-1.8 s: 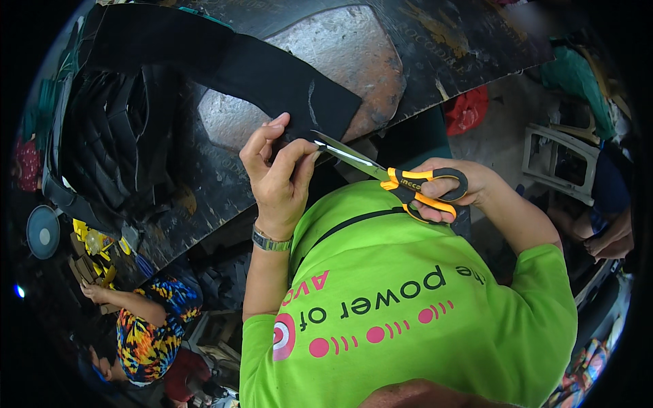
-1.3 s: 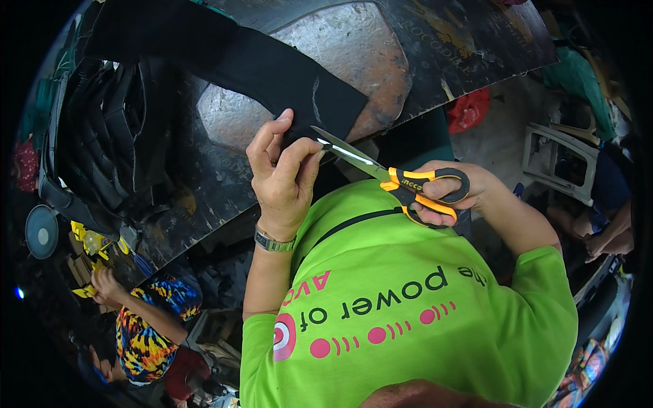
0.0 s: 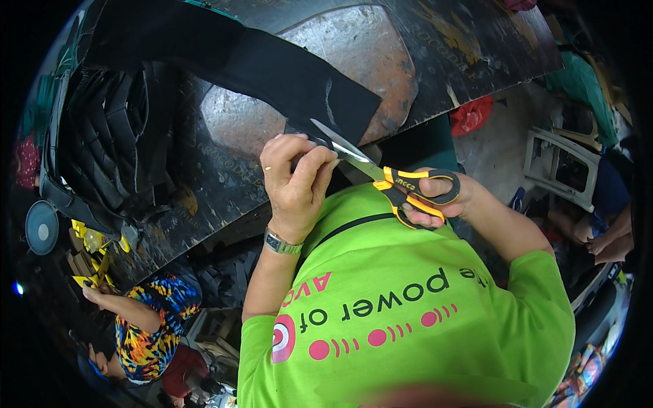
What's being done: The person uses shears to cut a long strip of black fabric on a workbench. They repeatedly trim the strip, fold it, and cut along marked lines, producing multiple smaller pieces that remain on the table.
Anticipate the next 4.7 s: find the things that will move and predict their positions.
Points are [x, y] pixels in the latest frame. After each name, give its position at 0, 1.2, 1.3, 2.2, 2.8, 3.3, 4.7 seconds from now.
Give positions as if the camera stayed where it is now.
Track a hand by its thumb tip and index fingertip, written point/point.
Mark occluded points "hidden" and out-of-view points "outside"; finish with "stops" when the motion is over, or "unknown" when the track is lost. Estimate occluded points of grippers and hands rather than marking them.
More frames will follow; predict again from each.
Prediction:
yellow and black shears: [384, 177] [389, 172] [389, 170] [386, 163] [381, 164] [373, 159] [362, 51]
left hand: [331, 159]/[327, 156] [341, 161]/[337, 159] [340, 163]/[337, 160] [343, 164]/[339, 159] [342, 165]/[340, 160] [341, 166]/[337, 159] [226, 54]/[226, 14]
right hand: [422, 178]/[402, 210] [424, 181]/[401, 196] [428, 174]/[403, 195] [428, 166]/[405, 194] [415, 167]/[400, 188] [408, 158]/[398, 187] [380, 75]/[385, 59]

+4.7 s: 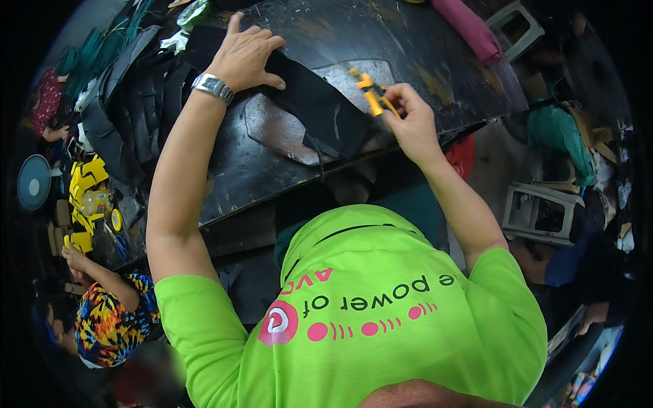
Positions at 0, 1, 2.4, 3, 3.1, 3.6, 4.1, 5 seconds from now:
yellow and black shears: [369, 92] [404, 65] [406, 66] [446, 109] [442, 126] [416, 178] [420, 145] [417, 148]
long black fabric strip: [278, 76] [272, 94] [276, 104] [276, 104] [277, 104] [274, 113] stops
left hand: [271, 75]/[279, 45] [338, 131]/[338, 117] [356, 128]/[360, 116] [357, 127]/[359, 114] [355, 128]/[358, 116] [352, 136]/[355, 125] [347, 138]/[350, 116] [346, 138]/[338, 95]
right hand: [379, 111]/[384, 99] [380, 111]/[388, 100] [437, 99]/[441, 88] [455, 142]/[443, 124] [454, 163]/[440, 148] [446, 196]/[409, 198] [444, 173]/[448, 149] [443, 177]/[448, 159]

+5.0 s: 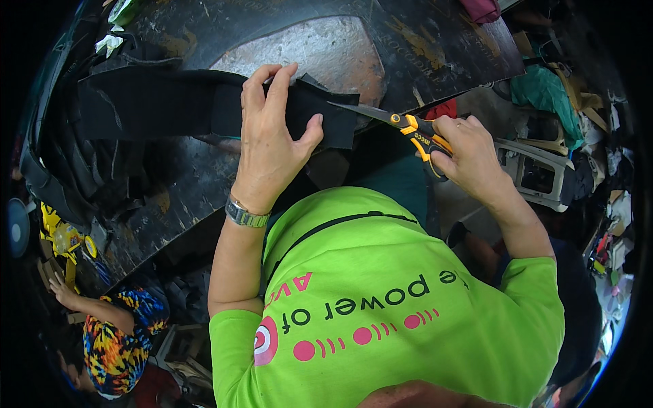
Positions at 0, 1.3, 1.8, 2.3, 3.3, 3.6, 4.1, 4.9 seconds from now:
yellow and black shears: [402, 121] [391, 121] [383, 115] [379, 117] [380, 112] [376, 109] [372, 111] [372, 116]
left hand: [312, 118]/[295, 67] [293, 86]/[289, 80] [294, 89]/[290, 82] [293, 86]/[291, 79] [287, 98]/[287, 63] [293, 88]/[300, 70] [289, 76]/[291, 67] [289, 94]/[287, 62]
right hand: [434, 153]/[440, 133] [418, 155]/[428, 136] [411, 149]/[420, 124] [405, 154]/[414, 132] [406, 150]/[420, 128] [403, 147]/[418, 126] [399, 147]/[413, 128] [399, 153]/[410, 135]

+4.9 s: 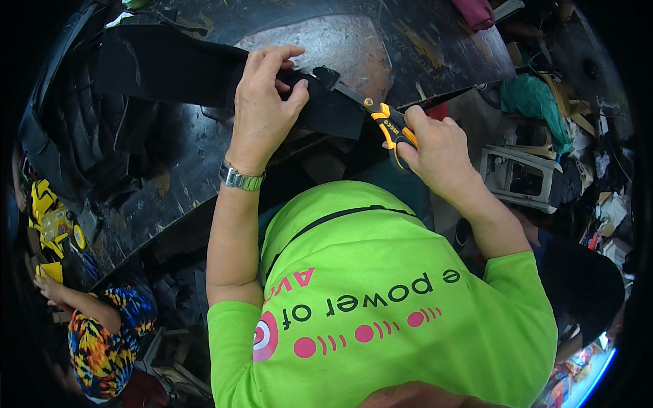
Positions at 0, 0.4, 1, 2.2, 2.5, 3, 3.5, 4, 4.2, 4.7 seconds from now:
yellow and black shears: [377, 108] [405, 71] [381, 99] [419, 43] stops
long black fabric strip: [227, 76] [215, 77] [219, 75] [227, 68] [276, 73] outside [377, 1] stops
long black fabric strip: hidden hidden hidden hidden hidden hidden [340, 94] [312, 64] [267, 43] [231, 71]
left hand: [301, 82]/[303, 51] [300, 84]/[294, 46] [300, 84]/[296, 49] [150, 77]/[202, 26] [189, 46]/[196, 35] [187, 56]/[174, 34] [231, 111]/[235, 81] [203, 66]/[204, 39] [285, 118]/[287, 113] [307, 135]/[320, 131]
right hand: [400, 144]/[411, 126] [415, 108]/[435, 102] [407, 131]/[419, 116] [394, 95]/[387, 19] [377, 89]/[364, 64] outside [413, 10]/[362, 3] [406, 56]/[402, 31] [368, 92]/[338, 80] [352, 140]/[342, 123]

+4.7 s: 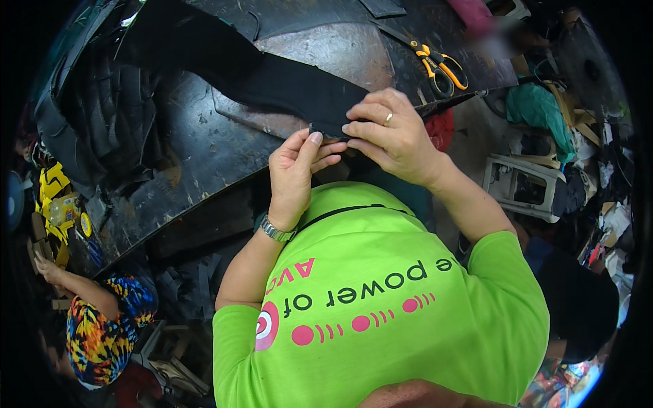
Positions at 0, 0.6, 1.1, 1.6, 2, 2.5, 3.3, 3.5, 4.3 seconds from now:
yellow and black shears: [422, 51] [422, 51] [422, 51] [422, 51] [422, 51] [422, 51] [422, 51] [422, 51] [405, 147]
long black fabric strip: [245, 71] [249, 78] [237, 89] [239, 85] [239, 85] [241, 81] [255, 65] [255, 61] [260, 56]
left hand: [314, 135]/[327, 132] [323, 140]/[326, 137] [322, 138]/[327, 135] [315, 137]/[325, 137] [313, 141]/[324, 138] [308, 137]/[321, 132] [311, 133]/[315, 140] [309, 141]/[293, 151] [325, 132]/[322, 120]
right hand: [357, 141]/[348, 124] [352, 137]/[358, 132] [345, 128]/[349, 120] [330, 131]/[334, 125] [324, 139]/[325, 126] [316, 134]/[320, 125] [350, 100]/[355, 79] [439, 75]/[446, 58] [438, 172]/[393, 153]

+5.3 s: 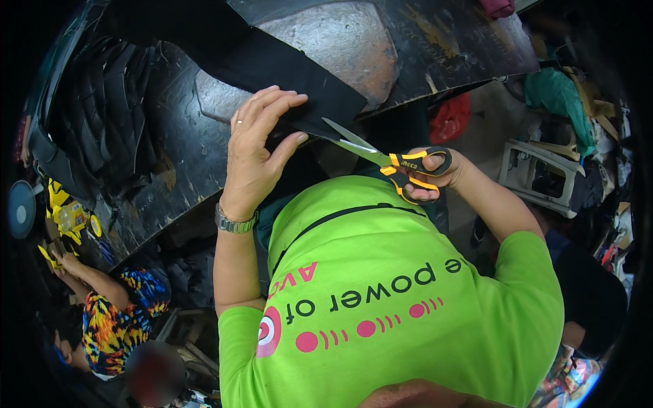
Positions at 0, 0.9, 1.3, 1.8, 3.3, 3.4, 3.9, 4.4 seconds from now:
yellow and black shears: [389, 163] [378, 169] [365, 160] [365, 159] [432, 26] [431, 26] [428, 18] [428, 18]
long black fabric strip: [240, 53] [241, 53] [240, 51] [240, 52] [241, 49] [243, 52] [238, 68] [255, 15]
left hand: [304, 138]/[301, 102] [296, 135]/[286, 97] [289, 133]/[283, 92] [289, 134]/[268, 77] [298, 136]/[287, 102] [296, 137]/[293, 110] [259, 146]/[242, 145] [284, 144]/[275, 142]
right hand: [427, 159]/[390, 182] [412, 172]/[388, 192] [405, 158]/[383, 191] [403, 158]/[380, 183] [437, 52]/[458, 55] [441, 52]/[458, 51] [323, 43]/[276, 88] [303, 21]/[259, 33]

